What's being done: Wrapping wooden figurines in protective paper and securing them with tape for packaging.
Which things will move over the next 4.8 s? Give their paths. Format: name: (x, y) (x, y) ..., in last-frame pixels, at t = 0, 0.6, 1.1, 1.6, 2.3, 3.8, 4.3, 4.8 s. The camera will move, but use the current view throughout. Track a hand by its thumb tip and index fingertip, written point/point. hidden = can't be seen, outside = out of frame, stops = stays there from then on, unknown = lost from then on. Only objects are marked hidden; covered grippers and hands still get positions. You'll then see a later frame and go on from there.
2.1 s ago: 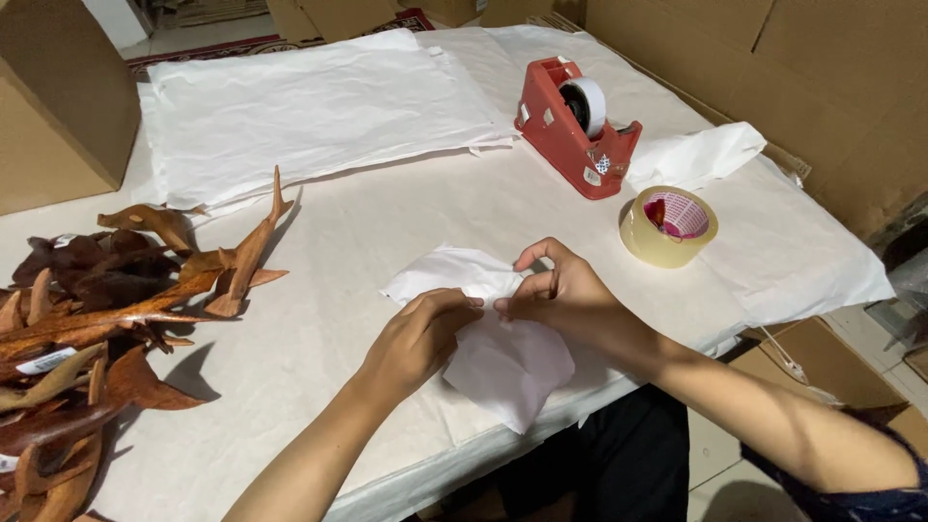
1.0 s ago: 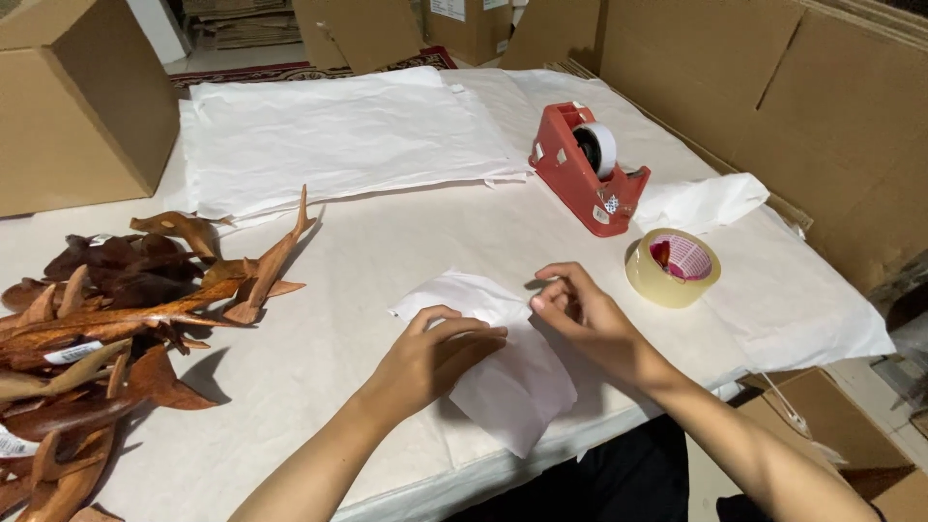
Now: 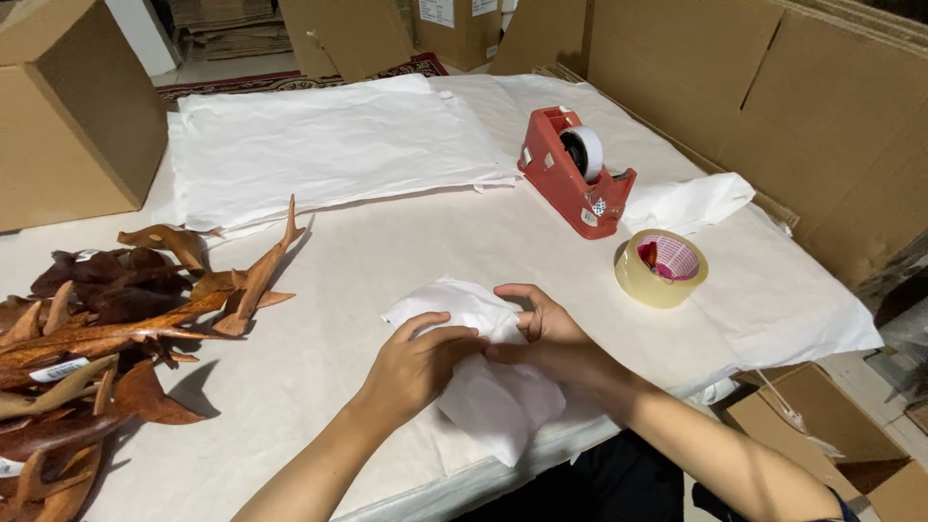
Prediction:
white paper-wrapped bundle: (486, 365) (481, 367) (487, 365) (494, 354) (608, 372) (750, 231) (745, 240) (720, 237)
left hand: (462, 348)/(478, 339) (462, 349)/(480, 339) (453, 363)/(449, 293) (452, 375)/(429, 272) (511, 457)/(525, 362) (500, 401)/(508, 351) (492, 400)/(500, 363) (471, 368)/(477, 344)
right hand: (489, 356)/(496, 295) (537, 445)/(532, 305) (523, 477)/(538, 325) (544, 427)/(582, 326) (633, 406)/(654, 371) (751, 238)/(759, 231) (712, 285)/(747, 270) (729, 234)/(741, 216)

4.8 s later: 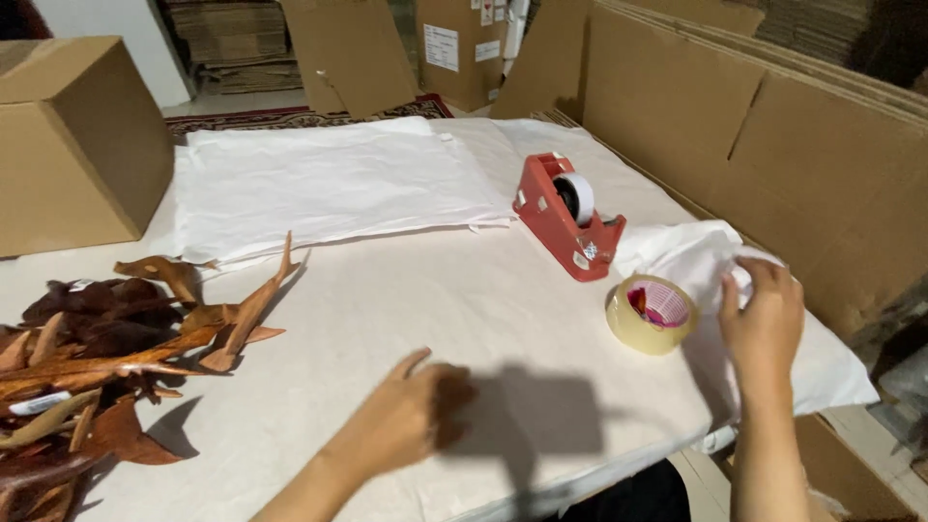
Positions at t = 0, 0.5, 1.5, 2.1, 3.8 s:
white wrapping paper sheet: (336, 184) (336, 184) (349, 186) (382, 228) (506, 376)
left hand: (463, 410)/(469, 384) (295, 315)/(268, 282) (278, 314)/(252, 280) (314, 324)/(284, 285) (219, 286)/(244, 277)
right hand: (721, 280)/(732, 263) (420, 262)/(410, 240) (369, 199)/(372, 198) (388, 254)/(383, 246) (565, 489)/(546, 448)

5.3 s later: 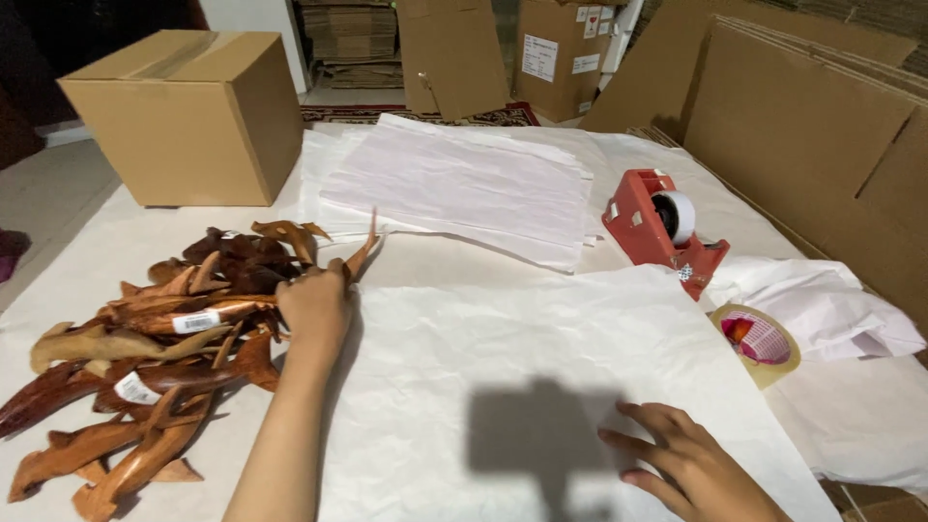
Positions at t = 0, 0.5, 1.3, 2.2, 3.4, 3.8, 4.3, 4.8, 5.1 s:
wooden whale figurine with label: (171, 381) (171, 381) (171, 381) (171, 381) (455, 256) (515, 325) (486, 322) (500, 318) (502, 326)
left hand: (351, 289)/(335, 277) (322, 284)/(328, 275) (324, 245)/(319, 237) (112, 406)/(70, 373) (145, 441)/(82, 402) (287, 353)/(284, 328) (456, 345)/(455, 296) (444, 342)/(449, 305) (444, 353)/(452, 323)
right hand: (625, 478)/(601, 436) (628, 491)/(606, 442) (607, 434)/(594, 417) (564, 367)/(550, 337) (529, 266)/(534, 252) (573, 325)/(574, 313) (543, 329)/(540, 300) (568, 332)/(548, 312) (568, 362)/(549, 333)

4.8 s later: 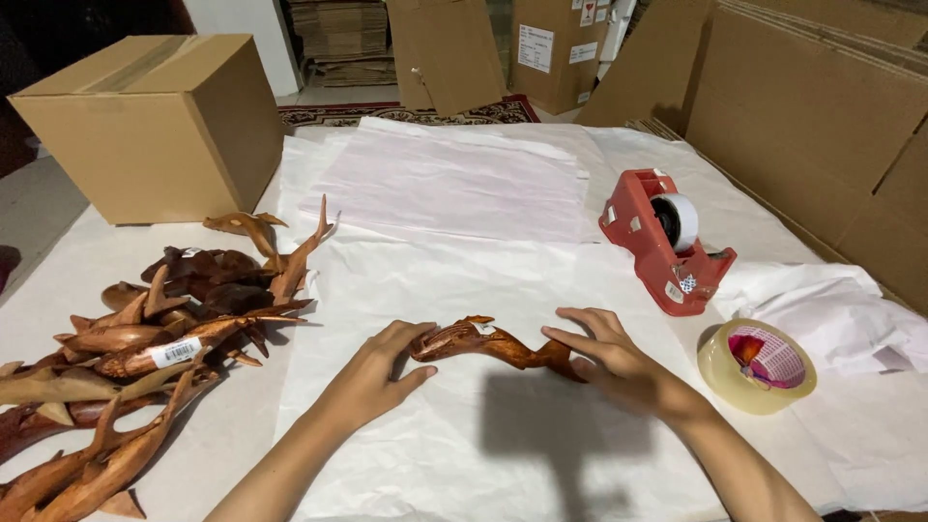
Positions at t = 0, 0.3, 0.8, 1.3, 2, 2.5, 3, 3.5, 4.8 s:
wooden whale figurine with label: (490, 345) (492, 353) (499, 353) (490, 358) (495, 355) (495, 346) (492, 347) (503, 390) (502, 357)
left hand: (430, 373)/(435, 331) (430, 385)/(438, 351) (439, 382)/(446, 347) (435, 372)/(445, 347) (433, 374)/(437, 341) (428, 352)/(437, 345) (391, 354)/(394, 328) (426, 376)/(440, 348) (426, 364)/(433, 331)
right hand: (564, 360)/(543, 335) (565, 392)/(545, 360) (559, 375)/(546, 346) (549, 356)/(545, 348) (571, 333)/(582, 295) (568, 341)/(567, 349) (560, 358)/(546, 345) (533, 410)/(503, 364) (558, 353)/(548, 334)

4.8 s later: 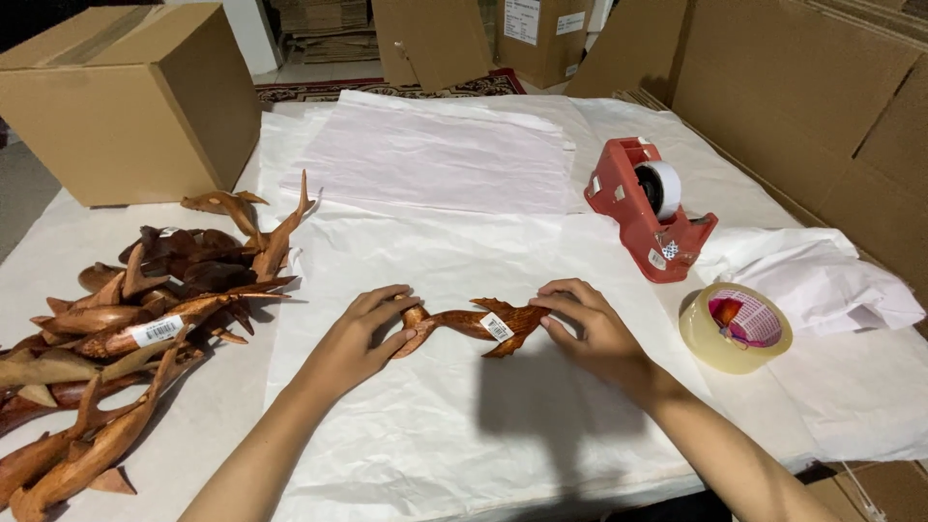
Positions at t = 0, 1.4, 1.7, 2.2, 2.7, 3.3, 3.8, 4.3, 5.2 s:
white wrapping paper sheet: (490, 348) (490, 348) (490, 348) (481, 357) (478, 312) (482, 313) (478, 314) stops
left hand: (412, 336)/(418, 304) (334, 369)/(354, 360) outside/(358, 468) (268, 476)/(285, 445) (311, 299)/(306, 309) (489, 337)/(502, 316) (502, 342)/(497, 321) (502, 343)/(495, 322) (503, 333)/(500, 323)
right hand: (542, 321)/(532, 303) (631, 458)/(618, 400) (672, 487)/(661, 435) (704, 406)/(685, 393) (624, 281)/(621, 284) (615, 303)/(619, 298) (535, 338)/(525, 329) (495, 257)/(491, 229) (530, 289)/(527, 269)

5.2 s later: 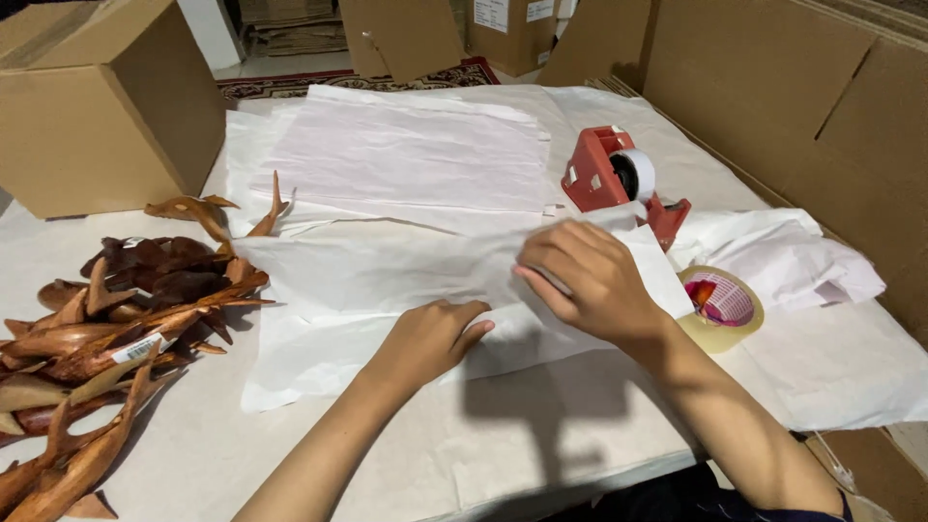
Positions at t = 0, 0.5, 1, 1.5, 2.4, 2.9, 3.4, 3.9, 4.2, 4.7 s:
left hand: (489, 326)/(485, 316) (486, 328)/(484, 316) (484, 326)/(484, 314) (483, 329)/(484, 315) (410, 354)/(408, 318) (267, 329)/(245, 311) (204, 339)/(210, 322) (265, 395)/(252, 381) (261, 410)/(261, 433) (446, 351)/(435, 320)
right hand: (514, 282)/(510, 263) (589, 286)/(593, 275) (618, 267)/(631, 257) (558, 297)/(556, 280) (491, 348)/(484, 318) stops

